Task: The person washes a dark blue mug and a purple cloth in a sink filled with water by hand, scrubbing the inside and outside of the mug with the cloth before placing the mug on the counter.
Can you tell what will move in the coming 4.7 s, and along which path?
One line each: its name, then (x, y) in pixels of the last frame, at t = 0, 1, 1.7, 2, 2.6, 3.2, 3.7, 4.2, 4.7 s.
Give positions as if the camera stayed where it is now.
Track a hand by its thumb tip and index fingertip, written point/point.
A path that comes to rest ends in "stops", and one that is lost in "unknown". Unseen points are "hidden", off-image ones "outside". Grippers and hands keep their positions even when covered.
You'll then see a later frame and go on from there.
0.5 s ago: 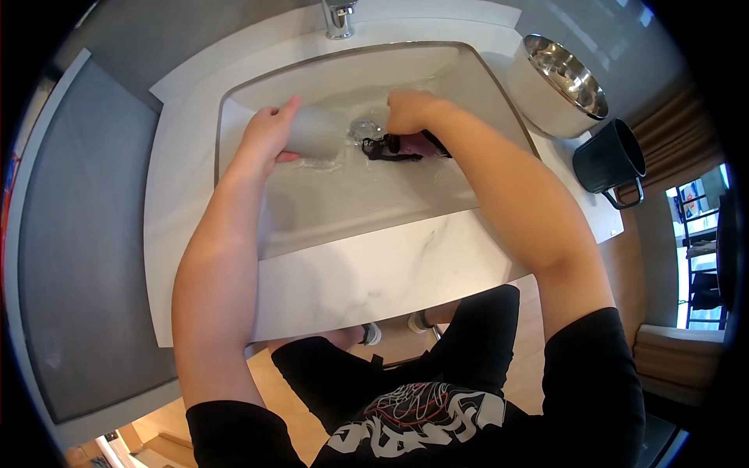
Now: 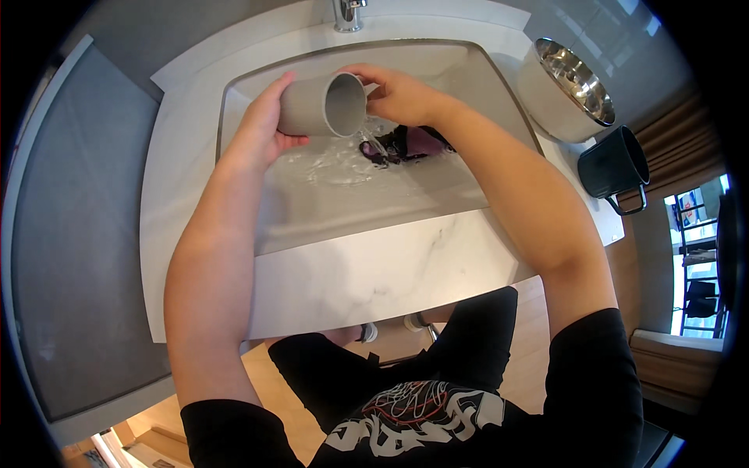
gray mug with handle: (321, 106) (388, 91) (382, 101) (361, 117) (320, 94) (323, 107) (330, 111) (327, 93) (312, 74)
left hand: (291, 71)/(306, 91) (305, 87)/(294, 112) (310, 87)/(294, 110) (326, 97)/(311, 121) (309, 81)/(318, 104) (309, 95)/(316, 109) (322, 72)/(326, 105) (329, 88)/(298, 91) (304, 71)/(288, 66)
right hand: (362, 109)/(339, 79) (395, 86)/(397, 71) (382, 100)/(388, 88) (361, 109)/(370, 98) (354, 71)/(351, 81) (339, 88)/(352, 101) (353, 102)/(351, 111) (364, 84)/(349, 100) (363, 71)/(352, 82)

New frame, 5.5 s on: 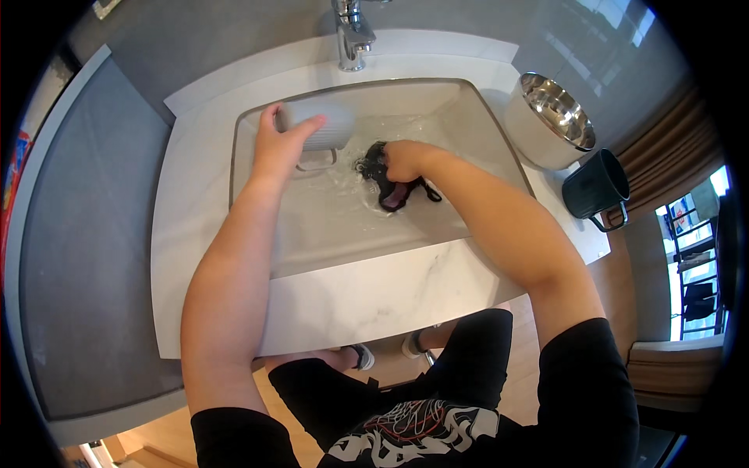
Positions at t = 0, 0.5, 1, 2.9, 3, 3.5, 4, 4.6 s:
gray mug with handle: (317, 125) (306, 132) (309, 135) (318, 119) (318, 122) (329, 129) (302, 116) (312, 123)
purple and black cloth: (393, 179) (335, 140) (342, 140) (389, 141) (391, 145) (397, 172) (394, 170) (379, 114)
left hand: (322, 121)/(280, 109) (325, 129)/(294, 134) (326, 126)/(289, 136) (287, 99)/(310, 112) (289, 100)/(310, 116) (334, 126)/(299, 105) (274, 100)/(293, 115) (290, 102)/(307, 117)
right hand: (393, 179)/(394, 169) (348, 135)/(345, 118) (353, 137)/(338, 112) (372, 127)/(396, 131) (386, 120)/(400, 127) (403, 182)/(401, 168) (375, 139)/(384, 137) (378, 86)/(368, 68)

